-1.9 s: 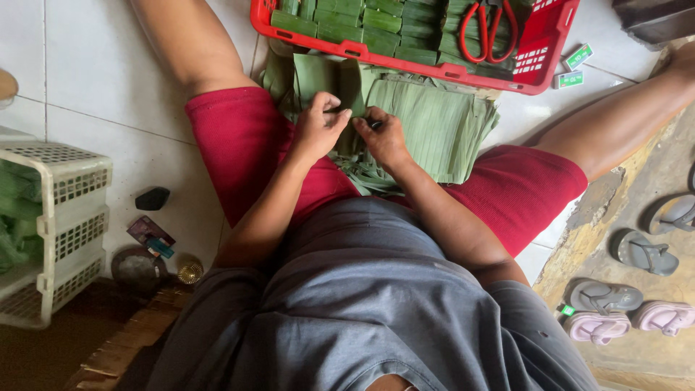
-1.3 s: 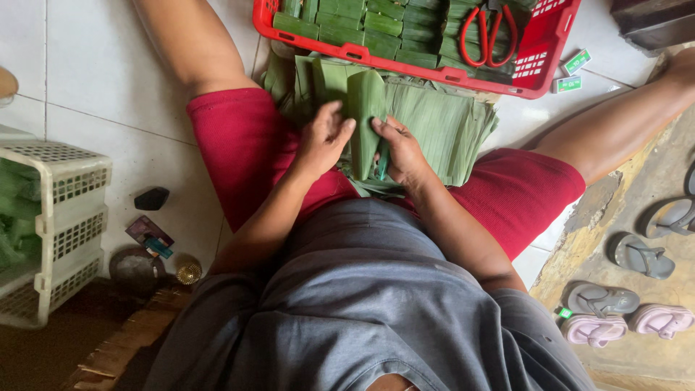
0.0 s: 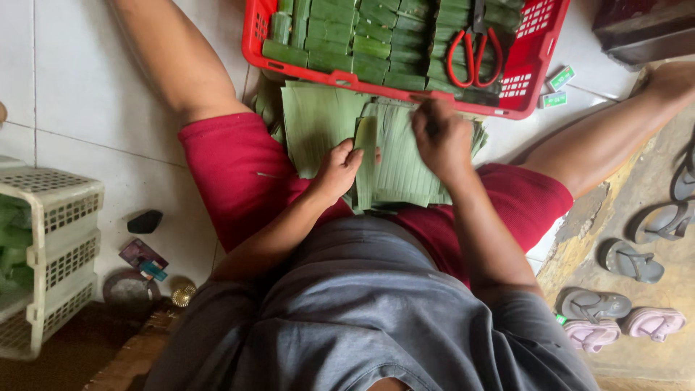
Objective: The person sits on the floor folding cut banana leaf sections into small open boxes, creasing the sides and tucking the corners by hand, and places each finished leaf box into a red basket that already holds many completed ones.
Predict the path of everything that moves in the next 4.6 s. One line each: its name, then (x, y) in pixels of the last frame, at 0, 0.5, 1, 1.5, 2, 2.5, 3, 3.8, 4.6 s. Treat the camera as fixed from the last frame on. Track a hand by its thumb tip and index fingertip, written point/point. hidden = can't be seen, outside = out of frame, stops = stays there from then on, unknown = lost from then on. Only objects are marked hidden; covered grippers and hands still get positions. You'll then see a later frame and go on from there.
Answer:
banana leaf section: (366, 157) (364, 149) (365, 150) (380, 169) (386, 175) (376, 177) (371, 199) (410, 142) hidden
banana leaf section: (404, 157) (404, 157) (404, 157) (404, 157) (404, 157) (404, 157) (404, 157) (392, 160) (387, 183)
small folded leaf packet: hidden hidden (398, 20) (381, 166) hidden hidden hidden hidden hidden
small green stapler: hidden hidden hidden hidden hidden hidden hidden (436, 151) (403, 208)
left hand: (361, 153)/(369, 153) (361, 136)/(374, 136) (358, 141)/(369, 139) (375, 150)/(379, 152) (380, 177)/(389, 171) (371, 170)/(369, 175) (375, 198)/(370, 187) (374, 129)/(371, 132) (392, 183)/(392, 162)
right hand: (418, 113)/(417, 102) outside (404, 37)/(417, 12) (394, 169)/(402, 150) (396, 185)/(405, 176) (380, 205)/(381, 189) (375, 210)/(382, 184) (413, 143)/(416, 138) (397, 177)/(392, 165)

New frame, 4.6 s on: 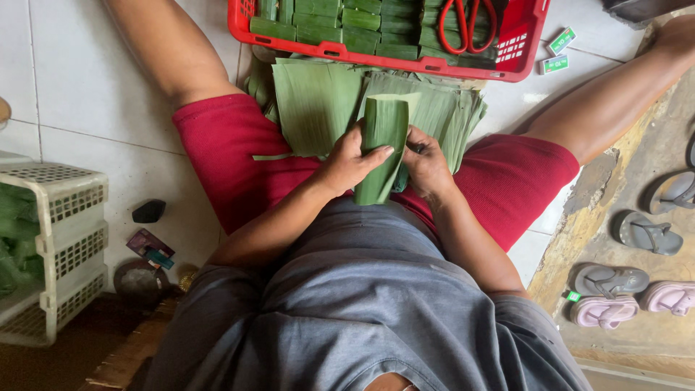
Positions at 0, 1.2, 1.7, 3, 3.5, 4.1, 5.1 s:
banana leaf section: (382, 147) (374, 161) (380, 173) (382, 185) (378, 178) (346, 194) (353, 169)
small green stapler: (402, 177) (409, 165) hidden hidden hidden (391, 180) (401, 150)
left hand: (389, 150)/(388, 130) (380, 153)/(373, 128) (379, 139)/(383, 134) (387, 149)/(384, 146) (381, 136)/(392, 146) (377, 161)/(372, 160) (362, 137)/(376, 142)
right hand: (394, 145)/(389, 134) (393, 161)/(395, 140) (387, 138)/(386, 138) (398, 156)/(400, 150) (412, 144)/(411, 146) (377, 194)/(386, 155) (385, 150)/(389, 123)

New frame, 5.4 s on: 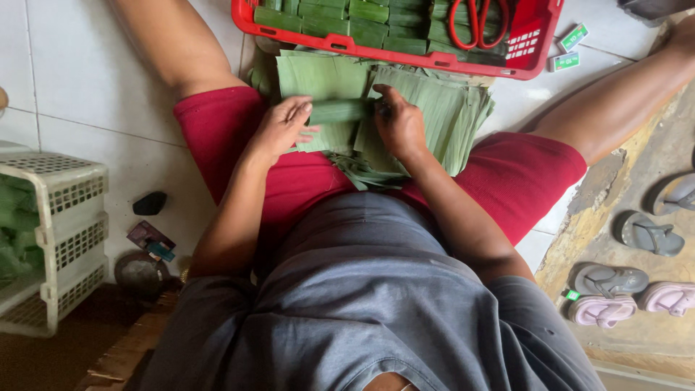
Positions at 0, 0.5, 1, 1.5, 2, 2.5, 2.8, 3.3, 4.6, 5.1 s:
small green stapler: (384, 111) (366, 158) (396, 153) (341, 171) (354, 147) (358, 152) (361, 173) (356, 186) (351, 156) (386, 142)
left hand: (309, 106)/(315, 99) (363, 169)/(364, 143) (359, 126)/(360, 108) (331, 107)/(338, 108) (356, 116)/(376, 121) (370, 131)/(375, 134) (367, 162)/(393, 122) (371, 166)/(401, 134) (359, 122)/(367, 120) (386, 159)/(393, 142)
right hand: (379, 107)/(378, 87) (359, 168)/(361, 121) (460, 148)/(425, 126) (552, 56)/(548, 51) (512, 51)/(517, 55) (491, 102)/(493, 93) (397, 153)/(392, 144) (390, 157)/(385, 147) (352, 203)/(340, 191) (404, 126)/(388, 110)

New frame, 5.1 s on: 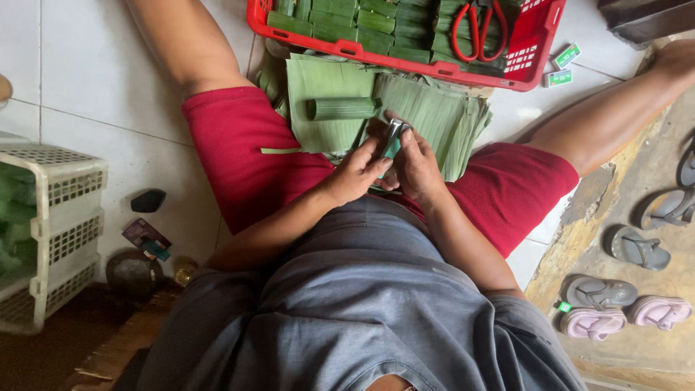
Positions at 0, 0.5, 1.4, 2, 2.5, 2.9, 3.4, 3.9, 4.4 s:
banana leaf section: (343, 109) (342, 109) (357, 114) (385, 193) (382, 197) (377, 209) (382, 204) (384, 198) (364, 193)
small green stapler: (390, 144) hidden hidden (426, 182) (426, 180) hidden hidden hidden (394, 173)
left hand: (390, 161)/(396, 146) (301, 120)/(307, 109) (374, 136)/(350, 100) (389, 170)/(386, 170) (376, 168)/(385, 161) (378, 181)/(382, 177) (382, 193)/(374, 174) (380, 166)/(386, 170) (373, 162)/(372, 168)
right hand: (409, 129)/(393, 114) (368, 184)/(365, 147) (366, 159)/(379, 121) (404, 170)/(409, 160) (403, 167)/(404, 164) (391, 188)/(392, 175) (395, 189)/(393, 181) (396, 166)/(396, 167) (389, 179)/(387, 156)

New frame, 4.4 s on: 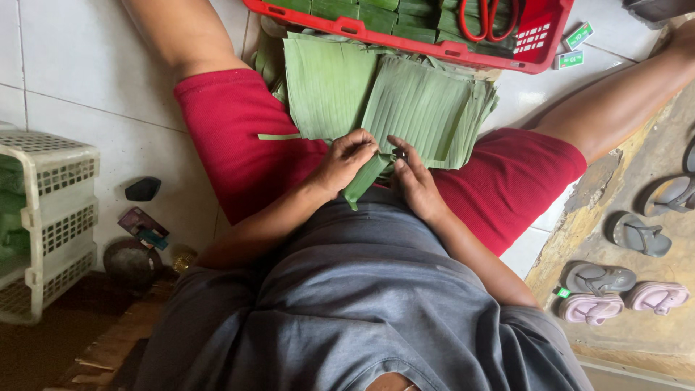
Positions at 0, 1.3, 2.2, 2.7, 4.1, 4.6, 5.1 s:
banana leaf section: (367, 178) (373, 149) hidden hidden hidden hidden hidden
banana leaf section: (328, 87) (328, 87) (324, 81) (329, 74) (386, 111) (380, 105) (366, 75)
small green stapler: (397, 157) (435, 156) (374, 133) (346, 123) (414, 145) (399, 143) (413, 88)
left hand: (375, 147)/(375, 152) (363, 119)/(380, 116) (112, 131)/(119, 105) (270, 112)/(277, 100) (358, 125)/(363, 118) (372, 122)/(358, 132) (365, 106)/(371, 107)
right hand: (392, 164)/(390, 140) (439, 136)/(435, 111) (325, 135)/(325, 117) (334, 123)/(338, 120) (397, 135)/(400, 136) (383, 134)/(385, 140) outside

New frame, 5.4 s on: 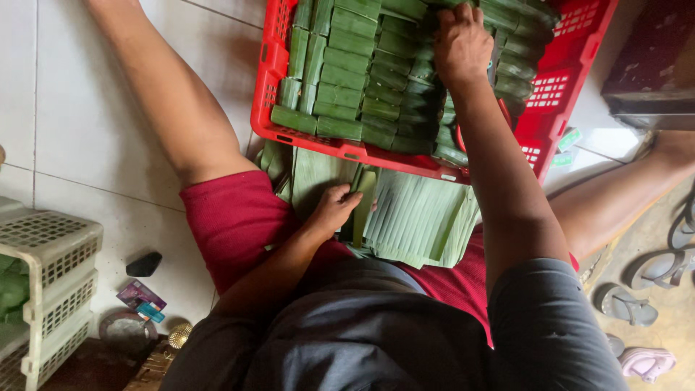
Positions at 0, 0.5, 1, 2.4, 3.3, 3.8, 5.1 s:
banana leaf section: (363, 201) (364, 198) (380, 218) (373, 244) (407, 198) hidden hidden
banana leaf section: (413, 215) (413, 215) (413, 215) (413, 215) (391, 213) (396, 243) (386, 270)
small folded leaf packet: hidden (406, 92) (378, 226) hidden hidden hidden hidden
small green stapler: (418, 157) (437, 98) hidden hidden (436, 207) hidden hidden
left hand: (365, 192)/(375, 193) (362, 186)/(365, 188) (376, 210)/(382, 203) (376, 241)/(380, 229) (388, 187)/(386, 186) (397, 236)/(398, 211) (391, 247)/(390, 223)
right hand: (435, 24)/(438, 6) (414, 112)/(427, 88) (388, 234)/(390, 215) (382, 255)/(386, 241) (414, 199)/(416, 191) (399, 231)/(399, 215) (400, 241)/(403, 226)

